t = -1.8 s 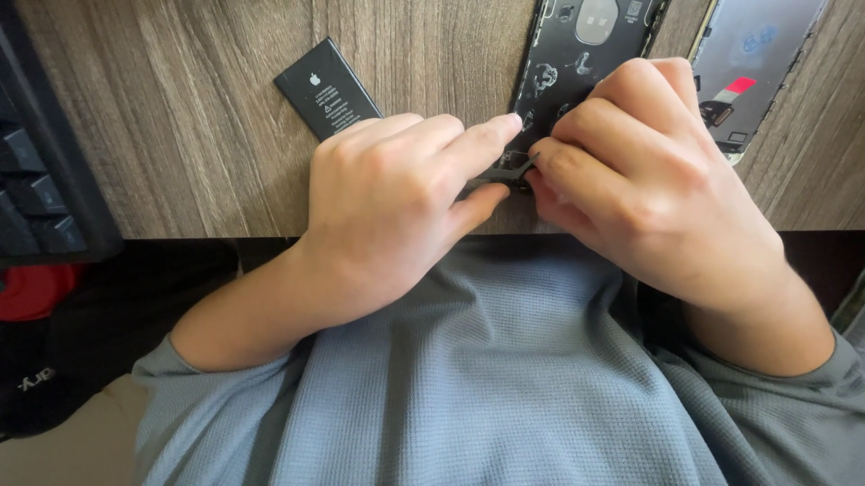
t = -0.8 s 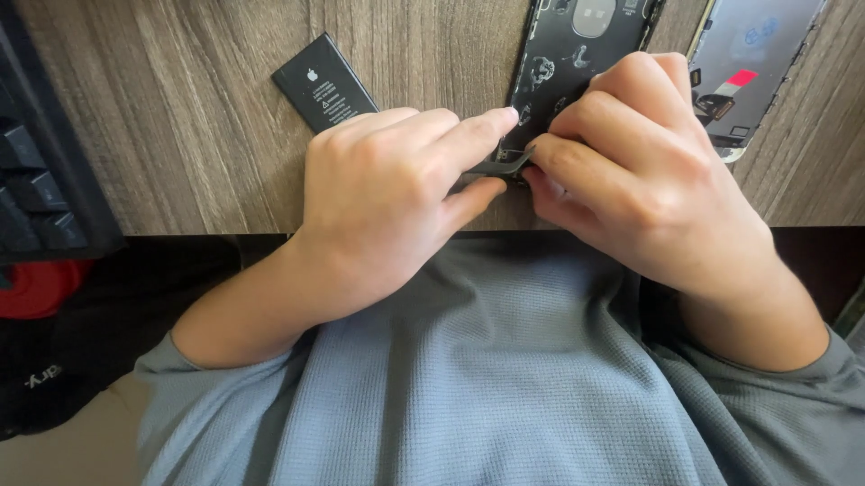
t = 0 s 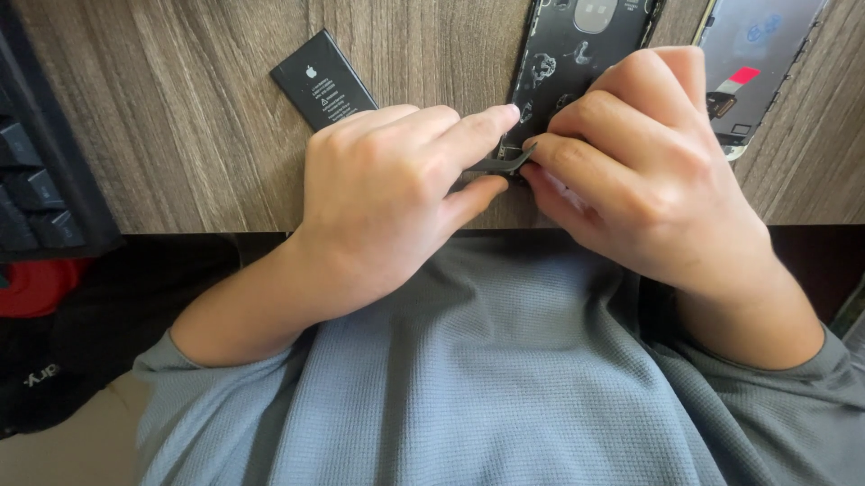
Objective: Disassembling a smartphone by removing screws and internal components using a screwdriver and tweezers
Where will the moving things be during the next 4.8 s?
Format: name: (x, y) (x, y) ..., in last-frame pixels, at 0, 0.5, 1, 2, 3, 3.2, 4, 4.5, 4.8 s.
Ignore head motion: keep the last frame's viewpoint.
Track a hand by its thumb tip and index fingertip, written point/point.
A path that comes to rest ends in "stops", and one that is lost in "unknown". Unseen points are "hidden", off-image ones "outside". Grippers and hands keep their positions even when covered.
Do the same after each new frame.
black curved tweezers: (481, 166) (480, 164) (475, 166) hidden (672, 236) (676, 235) (613, 237) (593, 231) (586, 230)
left hand: (495, 179)/(504, 116) (495, 178)/(505, 116) (500, 171)/(505, 119) (578, 283)/(595, 221) (532, 189)/(547, 145) (530, 200)/(552, 136) (506, 151)/(517, 137) (532, 146)/(496, 142) (537, 139)/(495, 142)
right hand: (526, 135)/(553, 155) (537, 149)/(549, 130) (708, 129)/(683, 124) (740, 330)/(722, 310) (668, 255)/(671, 228) (674, 255)/(676, 228) (593, 233)/(592, 216) (581, 236)/(579, 218) (575, 231)/(573, 218)

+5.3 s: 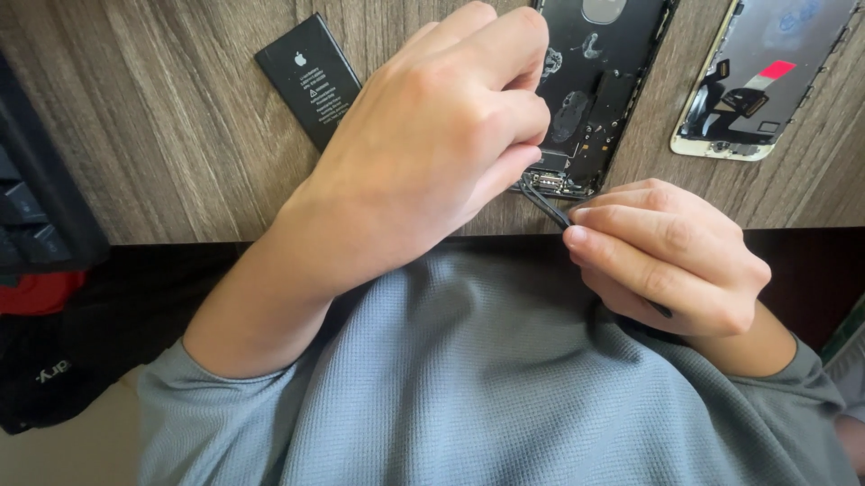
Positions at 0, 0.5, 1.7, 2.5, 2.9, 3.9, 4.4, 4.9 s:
black curved tweezers: (587, 243) (584, 243) (589, 242) (589, 223) (587, 220) stops
left hand: (548, 143)/(503, 149) (548, 141)/(502, 147) (542, 132)/(495, 152) (537, 140)/(493, 156) stops
right hand: (578, 240)/(573, 230) (575, 240)/(569, 236) (580, 241)/(577, 233) (586, 228)/(580, 217) (590, 225)/(582, 216) (597, 225)/(587, 217) (587, 222)/(581, 217) (589, 222)/(577, 215)

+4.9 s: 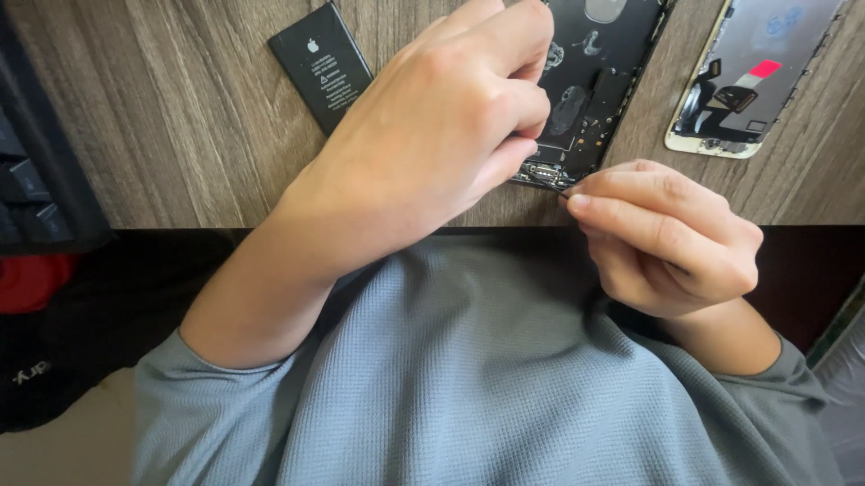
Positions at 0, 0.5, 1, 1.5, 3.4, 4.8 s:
black curved tweezers: (584, 205) (581, 214) (682, 232) (682, 228) hidden hidden
left hand: (537, 127)/(497, 145) (538, 129)/(501, 147) (547, 153)/(519, 144) (541, 157)/(522, 148) (526, 187)/(521, 148) (521, 190)/(514, 152)
right hand: (591, 208)/(579, 201) (582, 209)/(577, 206) (685, 235)/(682, 218) (686, 234)/(677, 210) outside outside

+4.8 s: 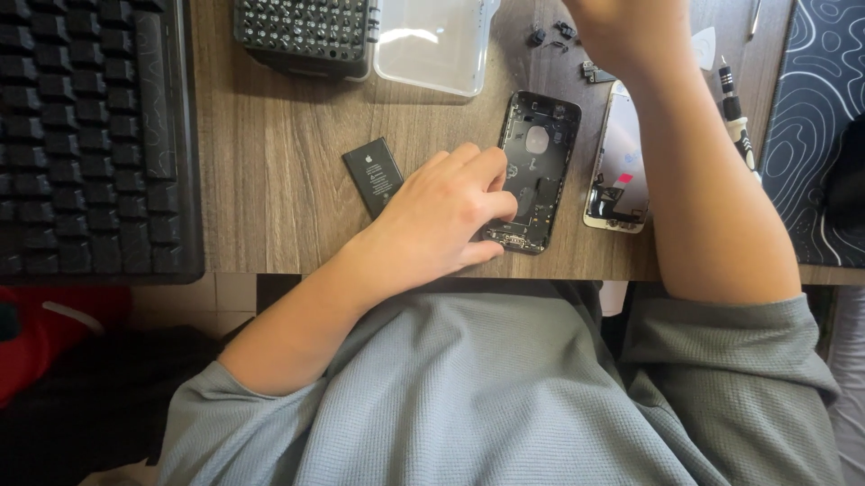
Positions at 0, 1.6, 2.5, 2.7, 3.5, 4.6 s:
black curved tweezers: hidden hidden (630, 222) (625, 219) (618, 215) (603, 221)

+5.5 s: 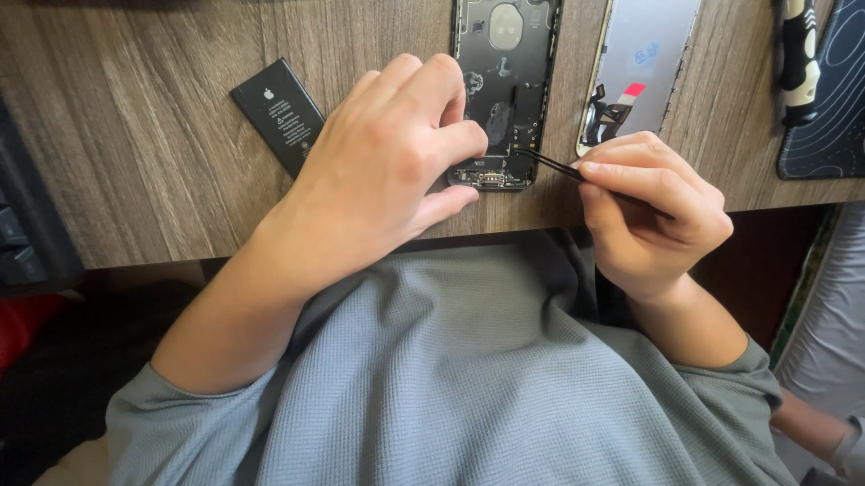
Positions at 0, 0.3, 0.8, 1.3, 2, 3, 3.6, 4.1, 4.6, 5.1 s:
black curved tweezers: (592, 181) (587, 179) (846, 80) outside stops
black and cream screwdriver: (797, 43) (797, 43) (797, 43) (797, 43) (835, 37) (624, 55) (613, 53) (735, 67) (735, 94) (739, 99)
left hand: (474, 198)/(459, 154) (474, 198)/(459, 154) (473, 199)/(463, 154) (470, 196)/(461, 152) (471, 197)/(465, 151) (469, 202)/(457, 157) (470, 200)/(456, 158) (500, 176)/(468, 137) (497, 159)/(463, 163) (494, 158)/(462, 169)
right hand: (585, 171)/(588, 173) (585, 173)/(588, 169) (813, 90)/(816, 78) (745, 145)/(793, 53) (824, 60)/(839, 49) outside/(695, 71) outside/(676, 67) outside/(792, 7) outside/(803, 30) outside/(805, 34)

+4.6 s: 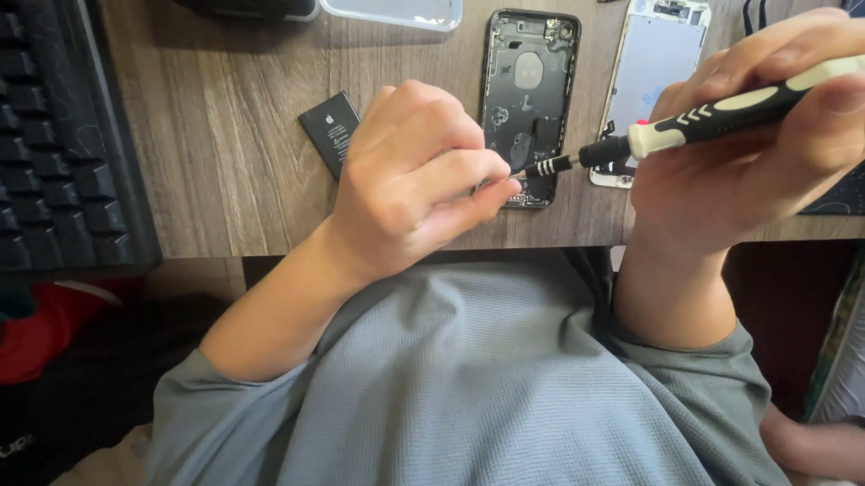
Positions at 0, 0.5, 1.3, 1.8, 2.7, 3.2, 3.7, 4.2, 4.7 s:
black and cream screwdriver: (716, 117) (719, 122) (711, 130) (709, 138) (719, 153) (722, 164) (739, 160) (701, 189) (676, 182)
left hand: (521, 168)/(493, 170) (519, 166)/(492, 175) (519, 169)/(493, 175) (517, 168)/(491, 174) (519, 173)/(494, 175) (518, 174)/(491, 173) (525, 214)/(502, 149) (506, 203)/(484, 192) (495, 205)/(492, 176)
right hand: (856, 87)/(772, 71) (858, 91)/(774, 74) (841, 102)/(769, 86) (843, 123)/(765, 100) (856, 150)/(769, 117) (862, 175)/(775, 131) outside/(795, 133) (747, 208)/(730, 160) (710, 194)/(701, 156)

